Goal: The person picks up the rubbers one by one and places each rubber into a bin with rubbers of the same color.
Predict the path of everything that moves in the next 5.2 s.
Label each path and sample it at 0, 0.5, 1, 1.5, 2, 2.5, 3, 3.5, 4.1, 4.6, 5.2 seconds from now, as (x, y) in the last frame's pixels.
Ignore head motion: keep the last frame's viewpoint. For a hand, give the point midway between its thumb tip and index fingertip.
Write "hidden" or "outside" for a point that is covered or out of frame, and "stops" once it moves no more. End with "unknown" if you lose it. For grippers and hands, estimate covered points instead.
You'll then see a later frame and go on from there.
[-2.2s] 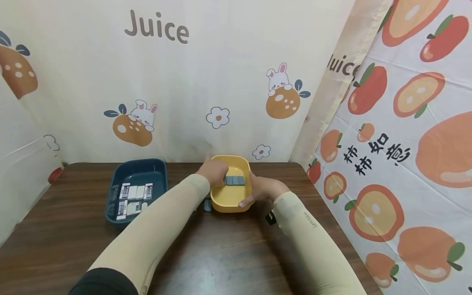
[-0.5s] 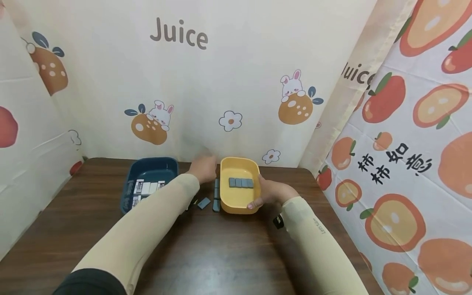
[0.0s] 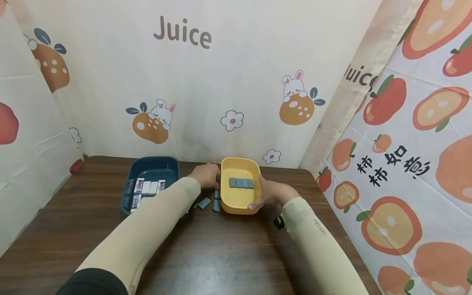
grey rubber: (218, 186) hidden hidden hidden hidden (239, 176) (251, 187) (253, 192) stops
left hand: (218, 188) (218, 187) (220, 184) (219, 184) (211, 171) (234, 183) (246, 194) (249, 196) (245, 188) (216, 174) (217, 194)

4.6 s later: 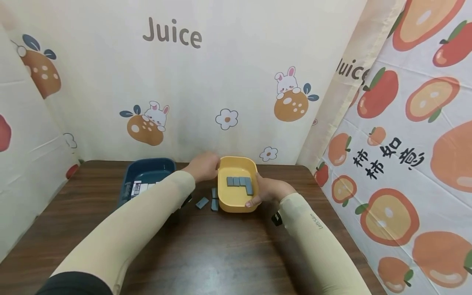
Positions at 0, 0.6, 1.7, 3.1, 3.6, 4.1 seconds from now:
grey rubber: (215, 193) hidden hidden (241, 189) (245, 191) (246, 191)
left hand: (213, 173) (214, 194) (212, 193) (236, 194) (241, 195) (242, 191)

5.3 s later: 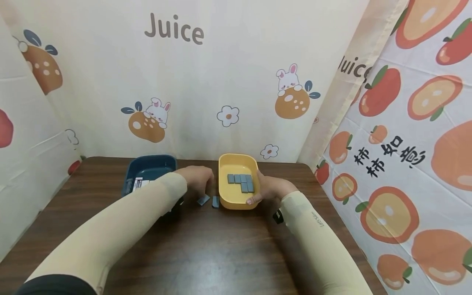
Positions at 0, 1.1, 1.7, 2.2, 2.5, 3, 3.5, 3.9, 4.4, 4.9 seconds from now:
grey rubber: (204, 200) hidden (216, 175) (233, 181) (237, 186) stops
left hand: (206, 197) (207, 197) (214, 178) (231, 188) (234, 192) (237, 194) (238, 192) (230, 181) (213, 181) (211, 199)

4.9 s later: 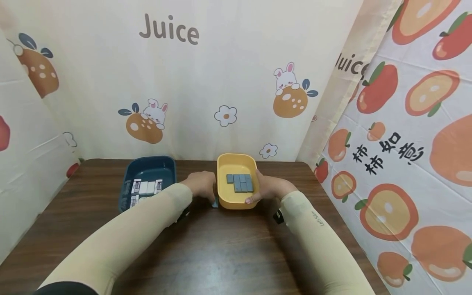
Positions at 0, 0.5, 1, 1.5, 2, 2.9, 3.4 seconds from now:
grey rubber: (215, 203) (216, 202) (217, 187) (219, 172) (232, 181) (233, 187) hidden
left hand: (210, 199) (213, 204) (210, 194) (216, 177) (226, 187) (231, 190) (232, 189)

